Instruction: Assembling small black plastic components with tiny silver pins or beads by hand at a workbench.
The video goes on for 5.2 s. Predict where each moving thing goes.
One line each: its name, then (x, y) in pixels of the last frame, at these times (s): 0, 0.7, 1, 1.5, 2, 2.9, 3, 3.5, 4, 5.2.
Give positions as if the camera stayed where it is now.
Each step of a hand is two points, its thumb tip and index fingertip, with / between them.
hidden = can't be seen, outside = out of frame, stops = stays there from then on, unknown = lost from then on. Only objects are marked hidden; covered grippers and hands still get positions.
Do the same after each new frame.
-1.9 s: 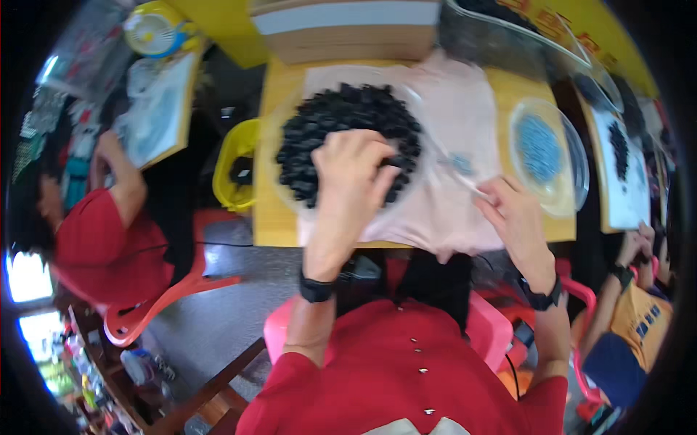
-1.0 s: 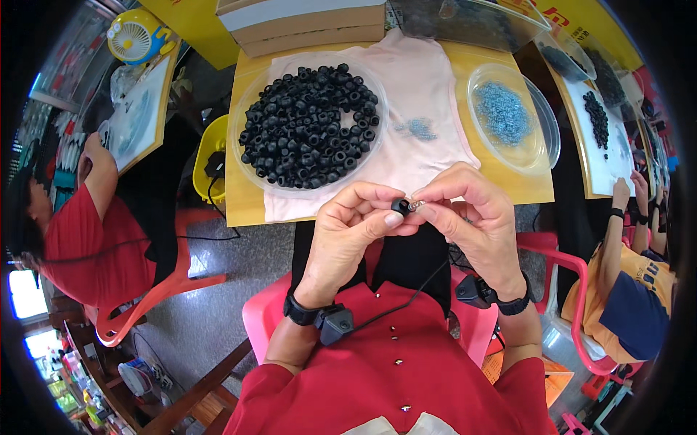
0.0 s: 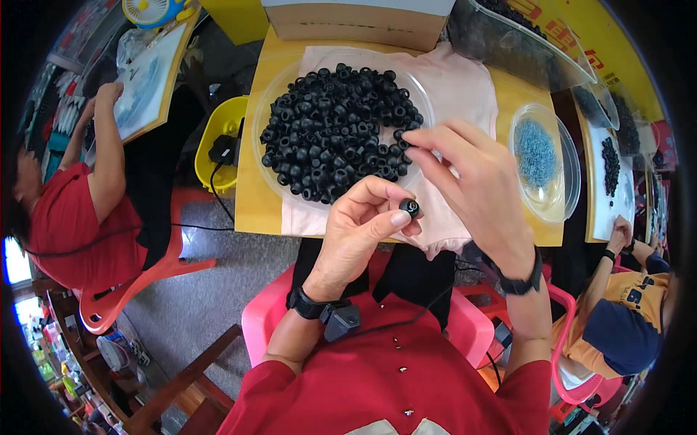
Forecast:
black ball-shaped cord lock shell: (409, 208) (416, 218) (416, 218) (413, 233) (413, 248) (441, 227) (444, 227) (442, 223) (434, 209) (440, 217)
tiny silver spring: (411, 207) (419, 218) (420, 218) (416, 232) (415, 246) hidden hidden hidden hidden hidden
small black plastic plunger: hidden hidden hidden (449, 178) (453, 200) (461, 223) (459, 222) (452, 219) (445, 201) (449, 211)
left hand: (401, 214)/(404, 196) (410, 223)/(411, 211) (409, 224)/(411, 211) (405, 237)/(406, 221) (406, 252)/(408, 239) (433, 234)/(437, 218) (436, 235)/(439, 218) (431, 231)/(438, 214) (423, 218)/(429, 201) (432, 225)/(439, 211)
right hand: (418, 161)/(420, 147) (388, 136)/(389, 128) (384, 135)/(385, 125) (454, 189)/(459, 181) (466, 211)/(469, 200) (467, 230)/(465, 215) (466, 229)/(464, 215) (462, 224)/(459, 209) (452, 209)/(452, 195) (456, 221)/(461, 215)

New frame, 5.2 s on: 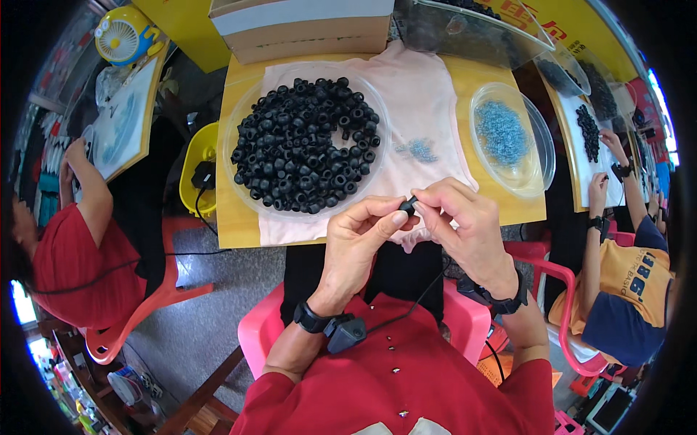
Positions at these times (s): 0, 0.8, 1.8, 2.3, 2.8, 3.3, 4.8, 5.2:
black ball-shaped cord lock shell: (406, 209) (423, 219) (419, 214) hidden hidden hidden hidden hidden
small black plastic plunger: (413, 200) (428, 219) hidden hidden hidden hidden hidden hidden
left hand: (399, 218)/(404, 203) (414, 223)/(419, 212) (416, 220)/(426, 226) (415, 187)/(425, 197) (384, 182)/(394, 191) (379, 181)/(388, 189) (326, 198)/(343, 194) (341, 202)/(357, 197)
right hand: (422, 209)/(426, 203) (430, 233)/(435, 216) (423, 227)/(419, 197) (426, 182)/(417, 159) (481, 11)/(483, 12) (486, 15)/(485, 17) (354, 130)/(358, 120) (358, 136)/(364, 125)

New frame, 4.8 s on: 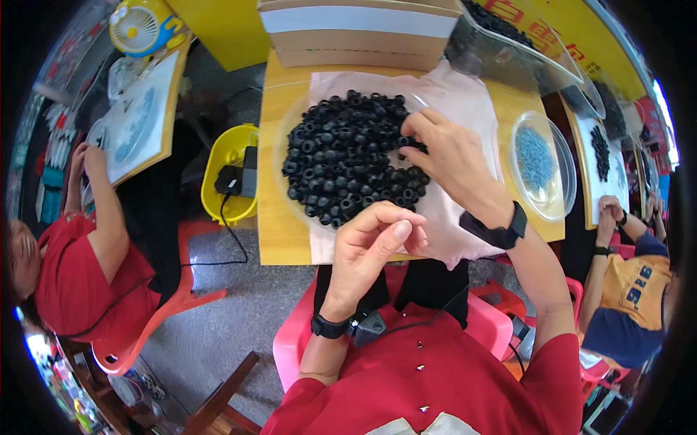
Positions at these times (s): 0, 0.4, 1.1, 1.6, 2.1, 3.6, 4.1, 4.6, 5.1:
black ball-shaped cord lock shell: hidden (413, 153) (452, 196) (474, 207) (473, 226) (484, 241) (465, 224) (468, 234) (467, 232)
small black plastic plunger: hidden hidden (445, 201) (464, 208) stops
left hand: (401, 223)/(415, 219) (410, 226)/(423, 221) (450, 216)/(442, 203) (452, 216)/(458, 205) (466, 238)/(466, 215) (476, 246)/(478, 232) (467, 231)/(466, 215) (464, 243)/(470, 227) (462, 241)/(466, 226)
right hand: (411, 151)/(416, 141) (419, 158)/(424, 147) (461, 204)/(459, 197) (478, 214)/(480, 206) (485, 233)/(480, 222) (489, 252)/(492, 234) (493, 205)/(497, 186) (481, 171)/(478, 163) (478, 174)/(476, 165)

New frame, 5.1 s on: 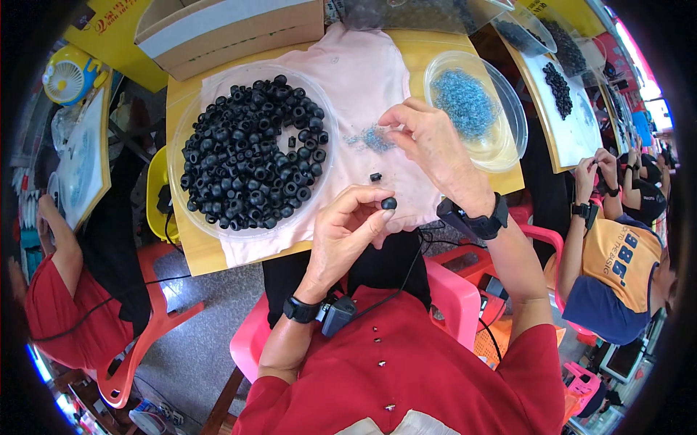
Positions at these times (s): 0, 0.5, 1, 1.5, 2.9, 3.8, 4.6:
black ball-shaped cord lock shell: (389, 203) (387, 201) (381, 207) (384, 226) (385, 225) (370, 217) (392, 222)
small black plastic plunger: (376, 177) (376, 177) (376, 177) (376, 177) (376, 177) (384, 174) (403, 216)
tiny silver spring: hidden (395, 130) (394, 216) (397, 231) hidden (373, 216) hidden
left hand: (384, 215)/(387, 196) (383, 212)/(388, 192) (372, 216)/(375, 189) (377, 236)/(381, 207) (378, 233)/(385, 209) (357, 220)/(369, 202) (387, 235)/(386, 216)
right hand: (393, 134)/(389, 124) (400, 135)/(403, 127) (404, 225)/(416, 211) (410, 238)/(420, 227) (398, 228)/(405, 223) (391, 185)/(387, 169) (416, 223)/(408, 208)

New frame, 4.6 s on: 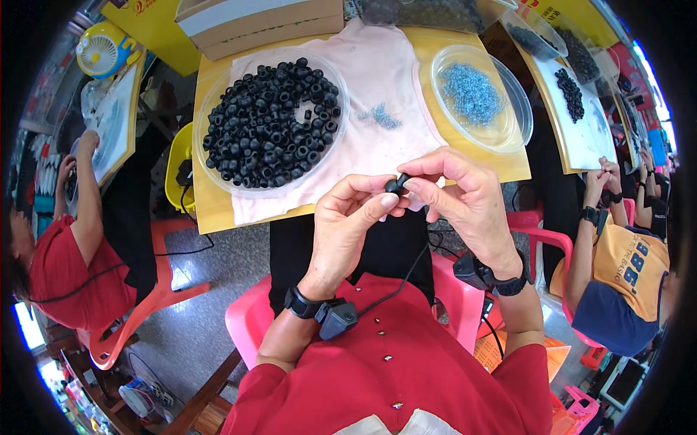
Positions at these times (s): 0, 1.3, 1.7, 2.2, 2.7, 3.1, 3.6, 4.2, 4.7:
left hand: (388, 199)/(388, 182) (381, 196)/(385, 186) (377, 192)/(379, 177) (383, 196)/(386, 183) (382, 185)/(386, 175) (386, 185)/(390, 179) (278, 130)/(280, 116) (329, 112)/(328, 101) (333, 127)/(324, 115)
right hand: (415, 185)/(408, 172) (405, 187)/(412, 187) (412, 179)/(416, 175) (407, 188)/(419, 186) (403, 193)/(415, 182) (401, 196)/(412, 188) outside (414, 102)/(417, 92) (407, 133)/(408, 123)

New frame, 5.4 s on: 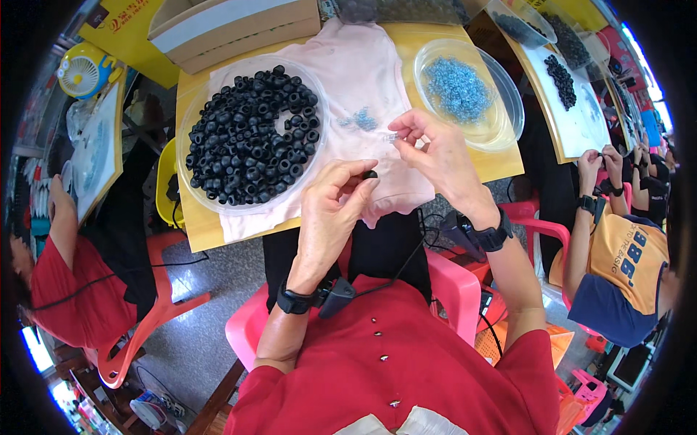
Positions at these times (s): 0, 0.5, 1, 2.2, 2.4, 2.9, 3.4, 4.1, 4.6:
black ball-shaped cord lock shell: (369, 175) (367, 175) (369, 168) (371, 171) (372, 181) (365, 199) (373, 201) (365, 199) (343, 192)
tiny silver spring: (393, 137) (394, 148) (393, 154) (402, 160) (407, 175) (389, 199) (384, 203) (360, 195) (344, 190)
left hand: (372, 183)/(373, 167) (368, 183)/(369, 168) (374, 176)/(373, 160) (375, 176)/(374, 160) (368, 190)/(371, 165) (355, 202)/(360, 170) (363, 210)/(367, 183) (355, 205)/(362, 180) (325, 198)/(339, 177)
right hand: (401, 143)/(399, 130) (401, 150)/(395, 136) (402, 158)/(396, 149) (411, 162)/(407, 152) (421, 179)/(418, 168) (406, 203)/(406, 193) (397, 208)/(399, 201) (380, 199)/(380, 187) (303, 124)/(306, 123)

